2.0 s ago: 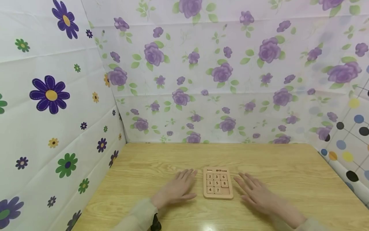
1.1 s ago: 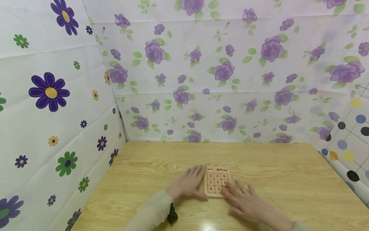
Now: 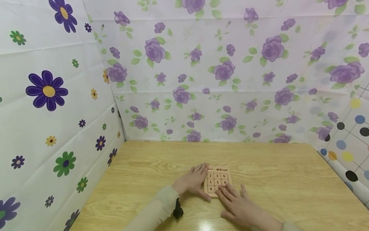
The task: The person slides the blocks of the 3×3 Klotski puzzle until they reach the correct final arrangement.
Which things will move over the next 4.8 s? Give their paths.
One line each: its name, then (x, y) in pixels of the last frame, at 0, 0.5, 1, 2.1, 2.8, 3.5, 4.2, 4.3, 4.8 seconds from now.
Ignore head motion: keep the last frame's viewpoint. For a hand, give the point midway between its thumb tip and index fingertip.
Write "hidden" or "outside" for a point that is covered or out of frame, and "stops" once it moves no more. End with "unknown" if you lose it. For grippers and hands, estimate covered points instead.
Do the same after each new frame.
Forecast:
wooden number 7 tile: (219, 189) (219, 189) hidden (221, 190) (224, 189) stops

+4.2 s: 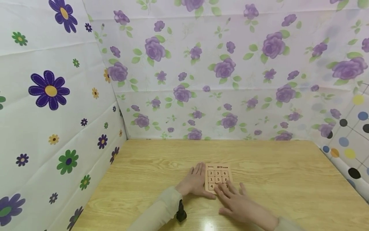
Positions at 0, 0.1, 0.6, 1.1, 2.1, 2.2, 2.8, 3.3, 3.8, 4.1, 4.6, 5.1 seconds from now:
wooden number 4 tile: (212, 186) (212, 186) (212, 186) (215, 186) (219, 186) (219, 187) hidden hidden hidden hidden hidden hidden
right hand: (213, 195) (212, 195) (208, 194) (212, 195) (215, 195) (215, 195) (214, 192) (209, 187) (205, 185) (205, 186) (206, 188) (206, 192)

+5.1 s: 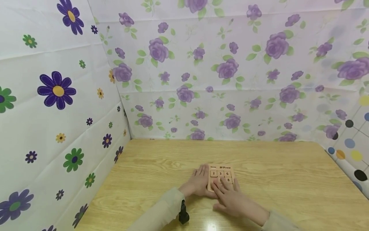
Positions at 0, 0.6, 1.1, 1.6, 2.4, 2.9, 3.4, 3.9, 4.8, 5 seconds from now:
right hand: (209, 192) (210, 195) (210, 193) (209, 190) (209, 181) (208, 178) (208, 179) (207, 181) (207, 184) unknown

